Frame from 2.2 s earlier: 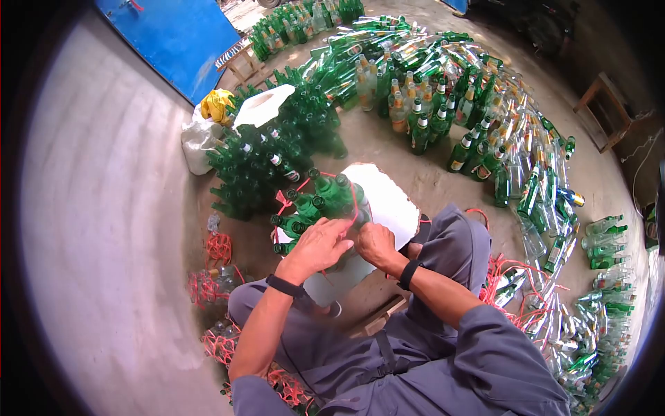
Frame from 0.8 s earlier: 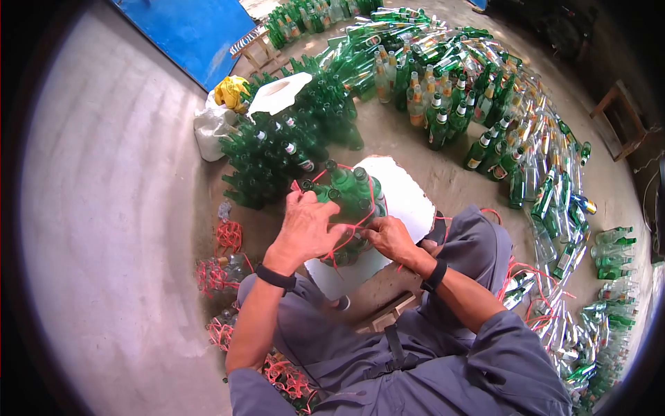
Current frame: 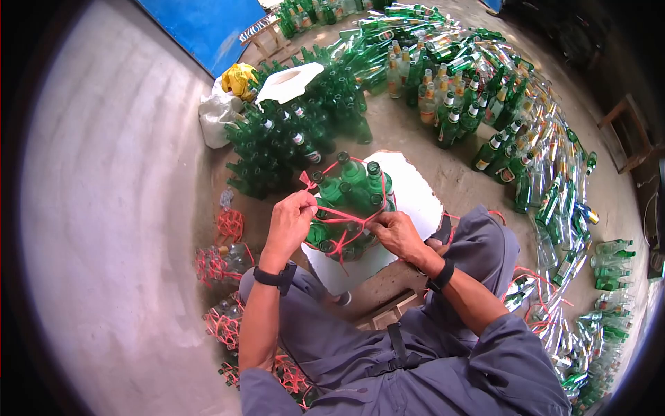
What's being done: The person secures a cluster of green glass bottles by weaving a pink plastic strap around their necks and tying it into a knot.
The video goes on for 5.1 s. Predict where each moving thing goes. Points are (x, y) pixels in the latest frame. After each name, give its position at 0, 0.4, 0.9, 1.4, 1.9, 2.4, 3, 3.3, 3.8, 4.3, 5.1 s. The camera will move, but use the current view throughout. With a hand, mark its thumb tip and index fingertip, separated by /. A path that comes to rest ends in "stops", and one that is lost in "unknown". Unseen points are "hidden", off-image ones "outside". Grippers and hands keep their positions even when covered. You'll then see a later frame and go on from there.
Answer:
pink plastic strap: (351, 218) (356, 220) (380, 230) (384, 233) (384, 231) (371, 220) (360, 225) (365, 225) (370, 228) (371, 225) (372, 210)
left hand: (313, 209)/(312, 205) (316, 205)/(320, 205) (371, 239)/(372, 228) (365, 236)/(369, 229) (365, 236)/(365, 232) (364, 239)/(365, 232) (351, 242)/(324, 216) (362, 233)/(344, 212) (359, 237)/(349, 218) stops
right hand: (369, 225)/(370, 226) (381, 225)/(389, 234) (384, 236)/(397, 249) (398, 237)/(409, 251) (398, 238)/(406, 240) (374, 238)/(369, 229) (370, 230)/(371, 234) (371, 230)/(376, 234) (381, 235)/(391, 239) (386, 228)/(400, 231) (381, 190)/(383, 188)

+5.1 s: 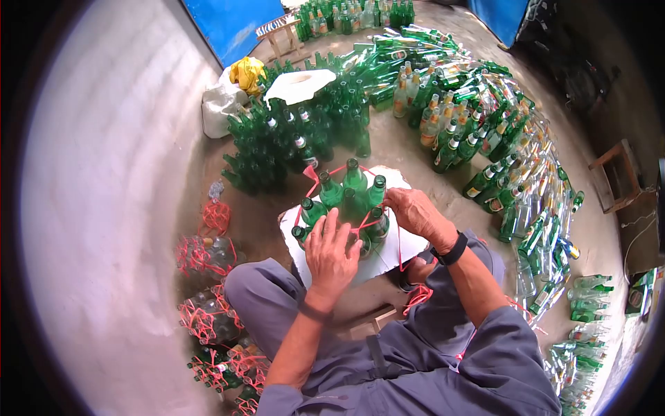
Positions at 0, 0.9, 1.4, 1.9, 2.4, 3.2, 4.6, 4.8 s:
bundle of green glass bottles: (346, 206) (355, 209) (356, 209) (358, 213) (358, 213) (358, 213) (345, 205) (343, 204)
pink plastic strap: (372, 220) (382, 205) (380, 205) (368, 205) (362, 199) (374, 205) (389, 198) (387, 190)
left hand: (357, 245)/(348, 228) (389, 219)/(370, 185) (382, 224)/(379, 193) (350, 204)/(352, 192) (341, 186)/(345, 182) (357, 201)/(354, 184) (380, 221)/(372, 194) (380, 221)/(372, 193)
right hand: (384, 202)/(385, 201) (375, 207)/(390, 214) (374, 208)/(384, 210) (379, 208)/(382, 210) (377, 205)/(376, 207) (385, 207)/(398, 215) (399, 198)/(412, 203) (397, 186)/(403, 190)

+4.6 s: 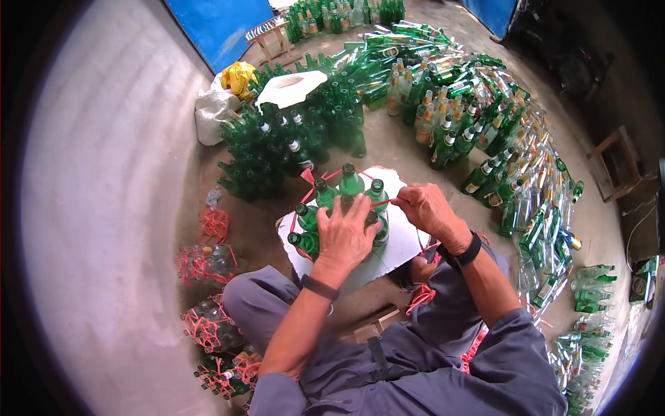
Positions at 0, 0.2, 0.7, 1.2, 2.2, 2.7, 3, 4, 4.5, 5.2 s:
pink plastic strap: (384, 202) (382, 193) (369, 178) (365, 175) (364, 203) (366, 207) (363, 214) (360, 217) (375, 204) (374, 202)
left hand: (377, 225)/(368, 198) (376, 226)/(367, 197) (375, 226)/(365, 197) (377, 224)/(368, 195) (343, 267)/(304, 247) (327, 258)/(298, 230) (311, 249)/(293, 216) (271, 227)/(273, 221) (362, 208)/(373, 192) (360, 208)/(378, 189)
right hand: (396, 201)/(408, 205) (392, 189)/(399, 192) (376, 177)/(376, 178) (368, 175)/(368, 172) (372, 175)/(369, 177) (378, 182)/(381, 192) (382, 194)/(383, 206) (379, 211)/(375, 212) (374, 204)/(373, 209) (370, 202)/(384, 210)

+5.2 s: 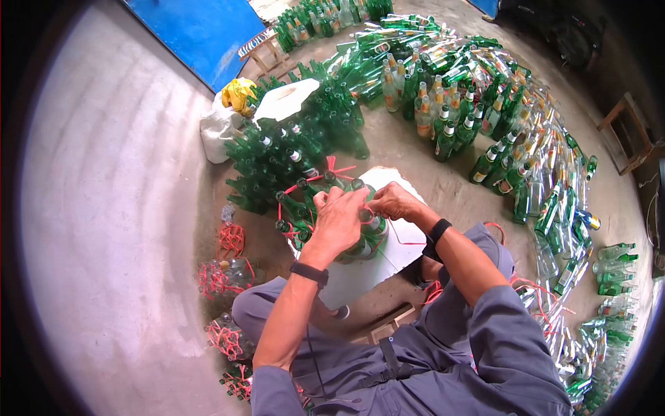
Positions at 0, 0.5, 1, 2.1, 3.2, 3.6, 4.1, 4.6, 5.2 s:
bundle of green glass bottles: (332, 216) (338, 217) (338, 217) (338, 217) (327, 213) (328, 219) (326, 220) (326, 214) (319, 214)
pink plastic strap: (367, 206) (353, 207) (349, 207) (353, 205) (366, 199) (363, 206) (358, 209) (347, 229) (364, 227)
left hand: (352, 214)/(367, 193) (333, 214)/(335, 200) (329, 208)/(324, 200) (320, 206)/(330, 199) (346, 228)/(357, 204) (334, 268)/(313, 242) (316, 254)/(305, 247) (302, 231)/(305, 229) (355, 243)/(344, 216)
right hand: (364, 206)/(380, 213) (367, 203)/(372, 206) (367, 206)/(369, 207) (367, 208)/(377, 213) (371, 193)/(383, 198) (370, 203)/(381, 214) (367, 212)/(385, 222) (370, 247)/(360, 241) (373, 227)/(380, 234)

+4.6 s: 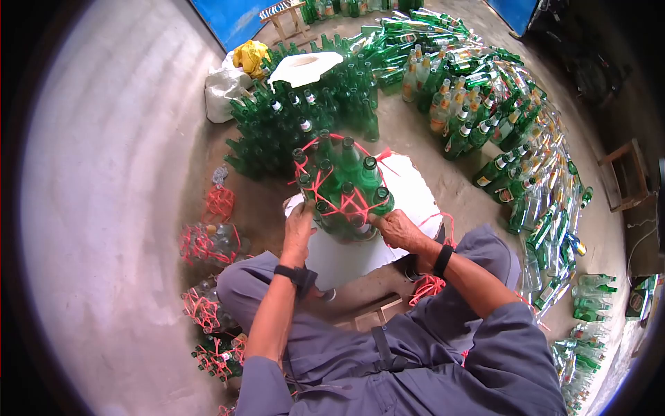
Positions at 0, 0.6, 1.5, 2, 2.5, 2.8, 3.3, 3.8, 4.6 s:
bundle of green glass bottles: (343, 188) (347, 185) (348, 182) (350, 185) (342, 187) (342, 186) (344, 183) (347, 184) (349, 175)
pink plastic strap: (359, 208) (381, 208) (380, 171) (377, 190) (363, 199) (362, 201) (345, 210) (370, 203) (381, 186)
left hand: (312, 203)/(311, 201) (373, 222)/(369, 192) (370, 217)/(372, 187) (367, 237)/(348, 202) (373, 234)/(318, 212) (375, 229)/(315, 209) (343, 233)/(301, 186) (335, 234)/(302, 202) (376, 216)/(379, 178)
right hand: (380, 230)/(370, 222) (392, 209)/(395, 217) (381, 179)/(387, 173) (387, 179)/(393, 186) (389, 208)/(384, 194) (375, 209)/(378, 199) (363, 224)/(366, 214) (389, 204)/(383, 207) (376, 195)/(386, 203)

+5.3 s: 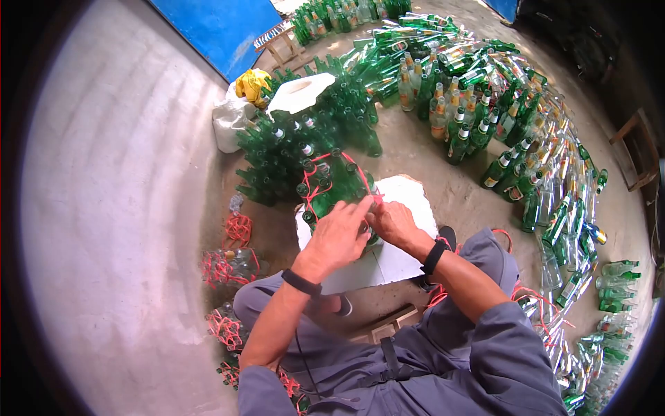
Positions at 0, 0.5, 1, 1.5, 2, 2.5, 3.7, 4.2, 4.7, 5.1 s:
pink plastic strap: (374, 205) (364, 212) (350, 217) (349, 213) (368, 212) (376, 211) (365, 191) (367, 189) (378, 194) (372, 200)
left hand: (366, 235)/(371, 196) (347, 226)/(358, 204) (326, 219)/(327, 207) (323, 200)/(326, 198) (357, 216)/(346, 195) (363, 222)/(361, 191) (367, 221)/(346, 187) (363, 219)/(336, 178) (364, 221)/(342, 183) (356, 228)/(346, 191)
right hand: (365, 216)/(380, 220) (365, 218)/(374, 218) (369, 221)/(369, 217) (370, 217)/(376, 219) (379, 211)/(394, 216) (385, 208)/(395, 214) (372, 181)/(378, 179) (360, 177)/(367, 174) (378, 197)/(368, 187) (370, 196)/(367, 200)

